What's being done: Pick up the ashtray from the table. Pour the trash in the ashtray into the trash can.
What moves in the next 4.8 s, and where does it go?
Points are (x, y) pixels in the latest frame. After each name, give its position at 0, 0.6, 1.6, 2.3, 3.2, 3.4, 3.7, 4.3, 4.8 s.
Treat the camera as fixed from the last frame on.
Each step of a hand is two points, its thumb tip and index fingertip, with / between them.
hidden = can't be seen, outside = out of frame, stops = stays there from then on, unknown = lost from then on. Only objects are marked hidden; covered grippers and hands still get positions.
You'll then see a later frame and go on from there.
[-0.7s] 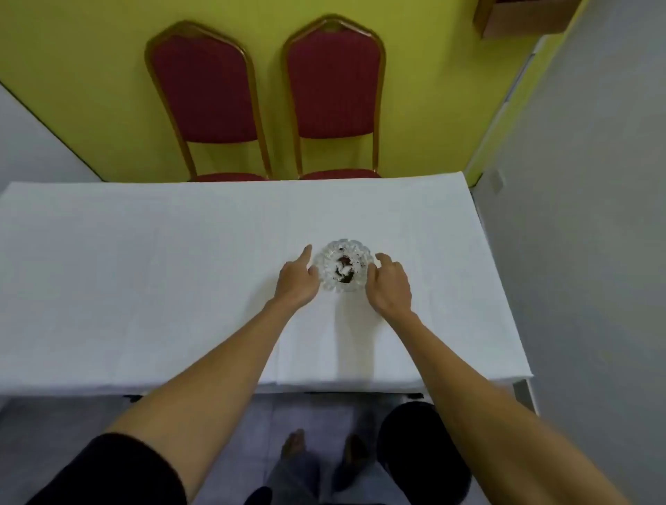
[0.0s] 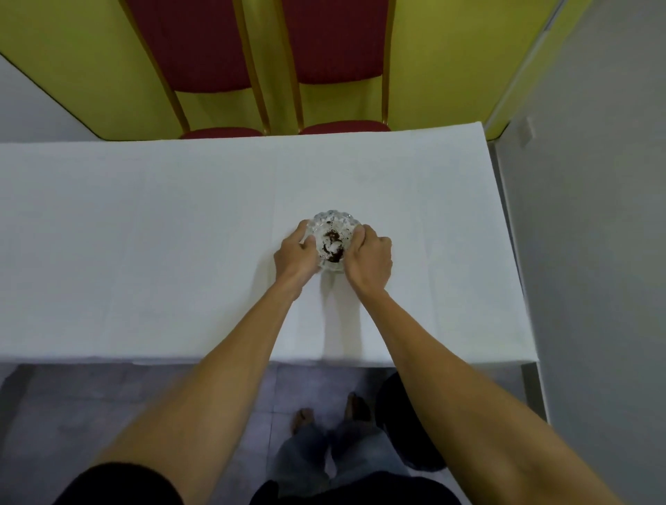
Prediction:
clear glass ashtray: (333, 241) (356, 309) (436, 472) (420, 437) (414, 426) (414, 432) stops
left hand: (310, 238)/(308, 220) (328, 302)/(333, 272) (410, 444)/(406, 407) (392, 403)/(395, 386) (380, 403)/(394, 379) (378, 405)/(395, 383) (383, 408)/(400, 386) stops
right hand: (364, 227)/(355, 240) (395, 298)/(390, 279) (473, 482)/(467, 462) (440, 435)/(437, 424) (431, 422)/(430, 410) (428, 422)/(426, 411) (426, 421)/(425, 411) (427, 428)/(427, 416) (424, 426)/(423, 415)

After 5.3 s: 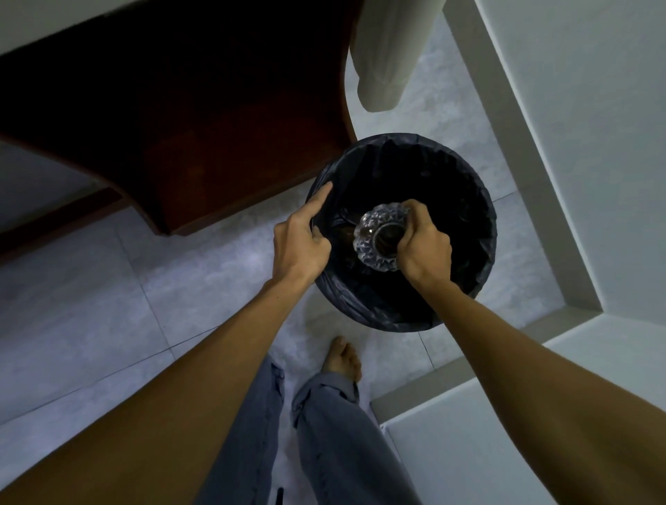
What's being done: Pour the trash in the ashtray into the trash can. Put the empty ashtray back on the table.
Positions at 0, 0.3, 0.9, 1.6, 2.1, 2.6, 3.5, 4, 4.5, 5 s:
clear glass ashtray: (384, 237) (382, 249) (398, 273) (401, 277) (376, 256) (363, 234) (472, 195) hidden hidden hidden
left hand: (307, 236)/(323, 182) (312, 234)/(325, 182) (313, 238)/(331, 186) (317, 244)/(344, 196) (307, 238)/(324, 191) (295, 230)/(308, 185) (328, 103)/(409, 82) unknown
right hand: (409, 219)/(400, 202) (405, 227)/(396, 210) (407, 235)/(406, 241) (407, 249)/(411, 246) (395, 246)/(390, 229) (387, 215)/(380, 203) (658, 133)/(565, 108) unknown

